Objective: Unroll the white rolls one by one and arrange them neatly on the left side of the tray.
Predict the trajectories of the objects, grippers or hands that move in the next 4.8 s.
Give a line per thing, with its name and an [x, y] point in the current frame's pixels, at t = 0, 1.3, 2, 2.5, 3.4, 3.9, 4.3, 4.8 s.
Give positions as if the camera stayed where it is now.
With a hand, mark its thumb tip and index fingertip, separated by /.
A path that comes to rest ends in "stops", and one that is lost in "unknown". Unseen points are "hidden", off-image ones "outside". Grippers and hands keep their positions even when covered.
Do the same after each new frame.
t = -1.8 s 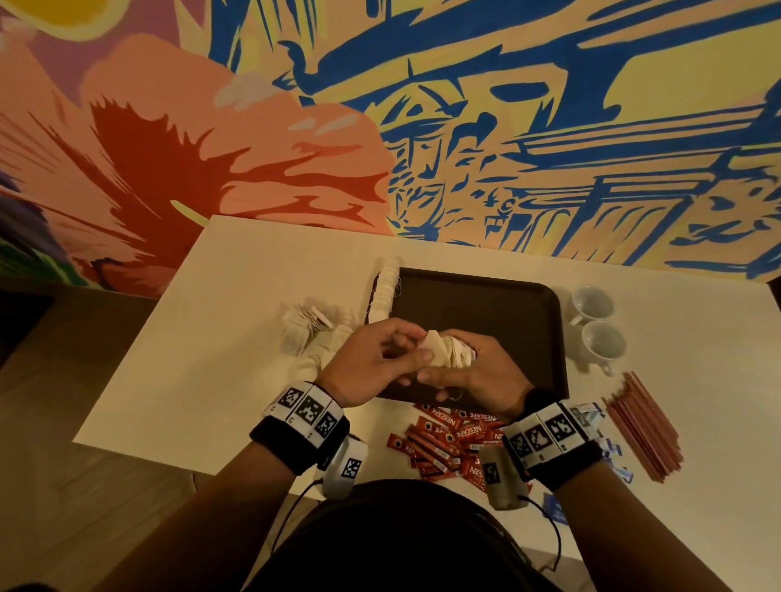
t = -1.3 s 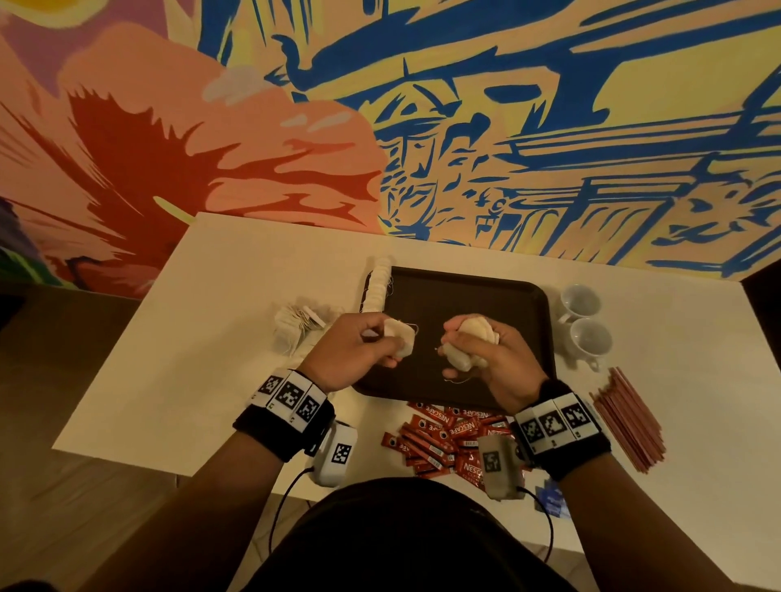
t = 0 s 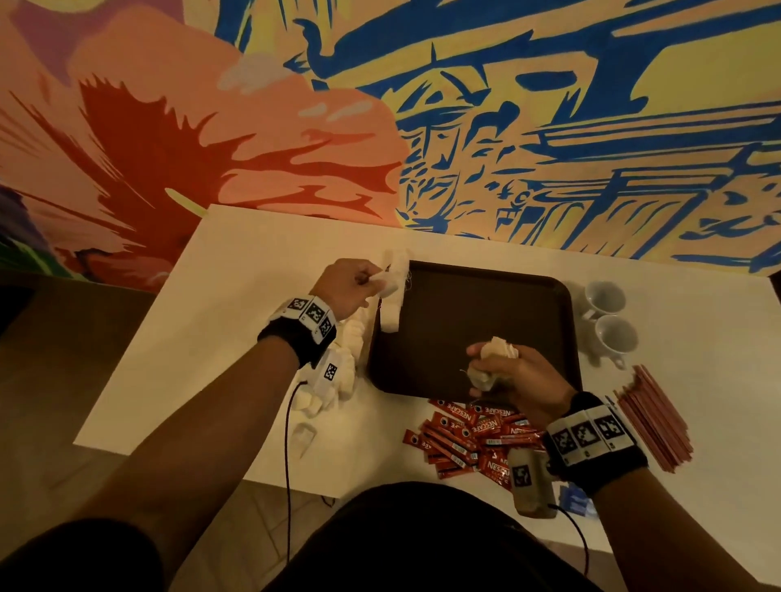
bunch of white tea bags: [492, 361] [487, 354] [486, 343] [484, 336] [545, 367] [515, 363] [489, 349] [485, 336]
white tea bag roll: [384, 283] [390, 330] hidden hidden hidden hidden hidden hidden
white tea bag roll: hidden hidden hidden hidden [501, 360] [475, 349] [424, 323] [379, 320]
left hand: [382, 282]/[382, 280] [388, 334]/[383, 326] [409, 310]/[404, 312] [463, 348]/[459, 336] [496, 395]/[485, 364] [473, 380]/[470, 347] [424, 319]/[425, 315] [378, 316]/[379, 316]
right hand: [474, 362]/[466, 354] [476, 349]/[465, 350] [467, 341]/[468, 335] [469, 323]/[461, 325] [517, 356]/[505, 365] [482, 371]/[479, 362] [473, 328]/[454, 341] [472, 318]/[454, 325]

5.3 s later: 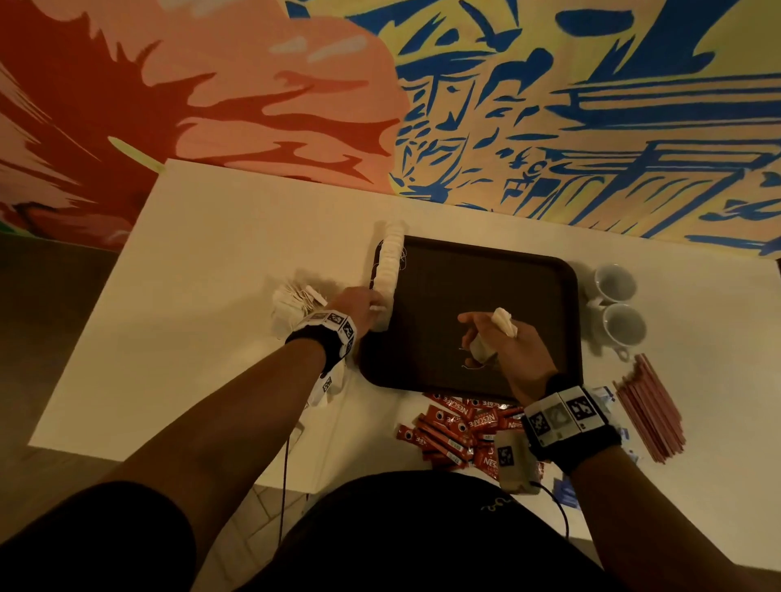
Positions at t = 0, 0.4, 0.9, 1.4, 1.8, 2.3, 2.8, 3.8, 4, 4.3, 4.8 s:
bunch of white tea bags: [493, 333] [490, 335] [504, 336] [497, 339] [506, 345] [530, 374] [546, 392] [518, 373] [514, 354] [487, 346] [479, 355]
white tea bag roll: hidden hidden hidden hidden hidden [508, 384] [506, 376] [470, 372] [446, 340] [386, 310] [377, 339]
left hand: [377, 308]/[386, 308] [378, 315]/[378, 312] [372, 321]/[371, 318] [390, 329]/[389, 321] [478, 342]/[480, 320] [508, 363]/[508, 359] [485, 350]/[485, 354] [477, 360]/[479, 357] [448, 327]/[454, 329] [395, 304]/[393, 306] [380, 327]/[381, 324]
right hand: [479, 314]/[461, 320] [475, 318]/[458, 323] [481, 324]/[472, 325] [493, 327]/[467, 321] [491, 338]/[474, 334] [503, 379]/[494, 374] [522, 370]/[503, 371] [476, 389]/[470, 369] [474, 365]/[472, 347] [469, 363]/[459, 355] [464, 358]/[451, 354]

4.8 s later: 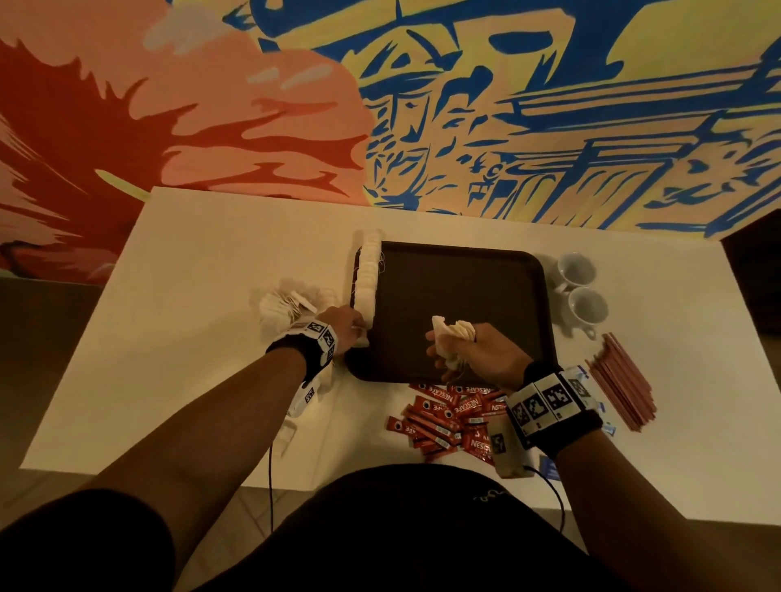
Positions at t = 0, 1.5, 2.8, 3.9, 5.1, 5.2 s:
bunch of white tea bags: [453, 334] [458, 345] [506, 351] [462, 322] [475, 334] [476, 334]
white tea bag roll: hidden hidden [441, 322] [397, 303] [366, 331] [366, 331]
left hand: [363, 324]/[365, 322] [370, 343]/[364, 336] [427, 312]/[423, 311] [390, 285]/[390, 290] [365, 311]/[361, 301] [368, 326]/[362, 315]
right hand: [440, 338]/[428, 337] [445, 346]/[433, 346] [489, 338]/[464, 323] [441, 322]/[427, 318] [449, 327]/[444, 330] [450, 329]/[445, 332]

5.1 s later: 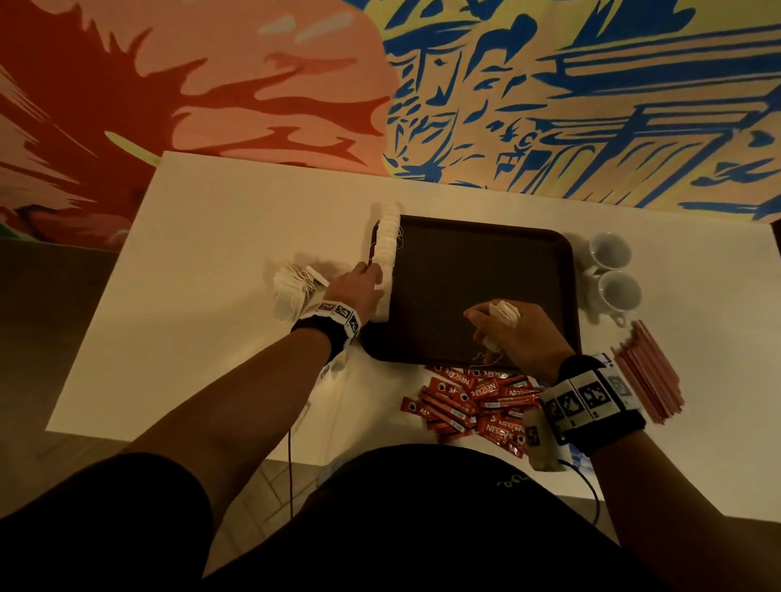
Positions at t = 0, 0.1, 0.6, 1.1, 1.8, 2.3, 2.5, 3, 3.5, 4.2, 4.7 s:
bunch of white tea bags: [500, 320] [501, 320] [501, 323] [497, 309] [565, 333] [576, 351] [566, 343] [535, 306] [508, 300] [497, 297] [500, 297]
white tea bag roll: hidden hidden hidden hidden [526, 349] [539, 376] [523, 358] [395, 276] [377, 313] stops
left hand: [381, 289]/[377, 279] [384, 304]/[378, 293] [377, 315]/[378, 295] [406, 308]/[403, 295] [524, 356]/[512, 328] [535, 380]/[534, 387] [527, 372]/[515, 370] [404, 284]/[396, 293] [377, 317]/[367, 313] [375, 297]/[370, 290] [377, 329]/[382, 320]
right hand: [472, 312]/[467, 314] [473, 314]/[467, 316] [492, 325]/[470, 320] [488, 301]/[468, 300] [525, 337]/[520, 330] [537, 352]/[531, 350] [528, 343]/[521, 342] [512, 280]/[503, 286] [493, 289]/[478, 291] [485, 292]/[468, 292] [498, 288]/[469, 287]

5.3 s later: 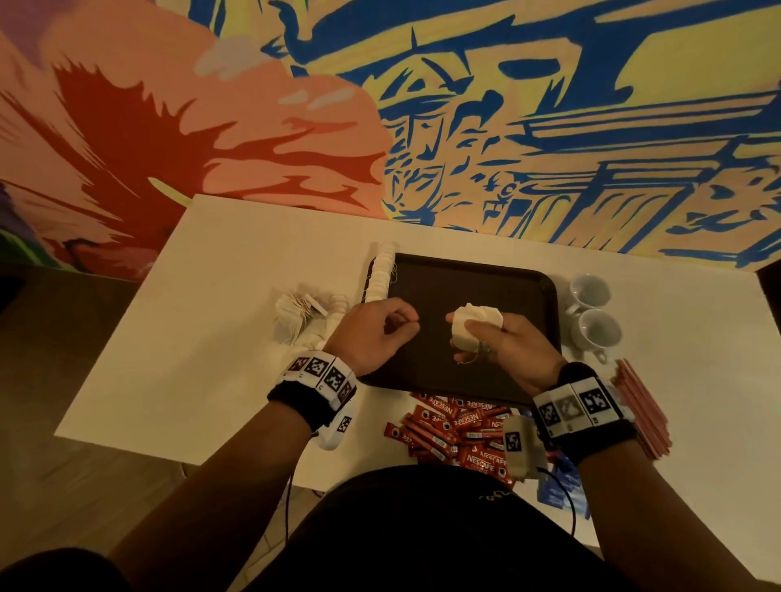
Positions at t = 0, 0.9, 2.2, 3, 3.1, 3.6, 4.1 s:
bunch of white tea bags: [475, 327] [530, 353] [495, 347] [476, 335] [473, 335] [472, 333] [468, 329]
white tea bag roll: hidden [456, 349] [452, 344] [370, 325] [366, 334] [367, 349] hidden
left hand: [417, 323]/[416, 317] [447, 345]/[443, 341] [446, 339]/[447, 321] [369, 320]/[368, 317] [365, 333]/[366, 330] [368, 335]/[370, 331] [373, 353]/[369, 350]
right hand: [467, 321]/[449, 318] [514, 327]/[497, 339] [456, 358]/[454, 348] [463, 318]/[442, 321] [459, 319]/[441, 321] [460, 316]/[443, 322] [455, 312]/[439, 318]

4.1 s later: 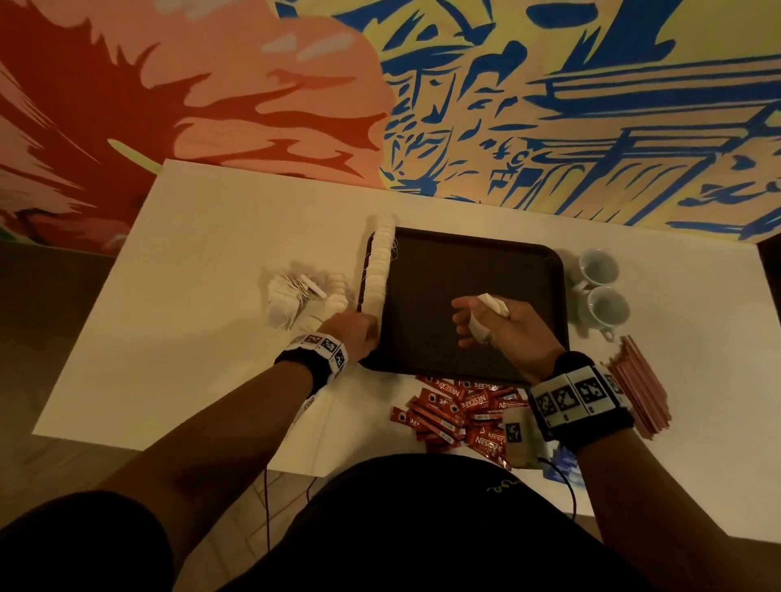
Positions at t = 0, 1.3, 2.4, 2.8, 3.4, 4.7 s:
bunch of white tea bags: [487, 317] [555, 331] [557, 367] [522, 356] [486, 324] [477, 315]
white tea bag roll: hidden [533, 316] [514, 356] [432, 300] [370, 336] hidden
left hand: [377, 337]/[372, 333] [515, 332]/[514, 315] [512, 366]/[507, 362] [427, 302]/[418, 321] [369, 335]/[361, 339] [374, 349]/[377, 341]
right hand: [473, 299]/[454, 305] [536, 315]/[512, 312] [513, 385]/[518, 382] [507, 342]/[477, 348] [479, 312]/[457, 309] [470, 305]/[450, 302]

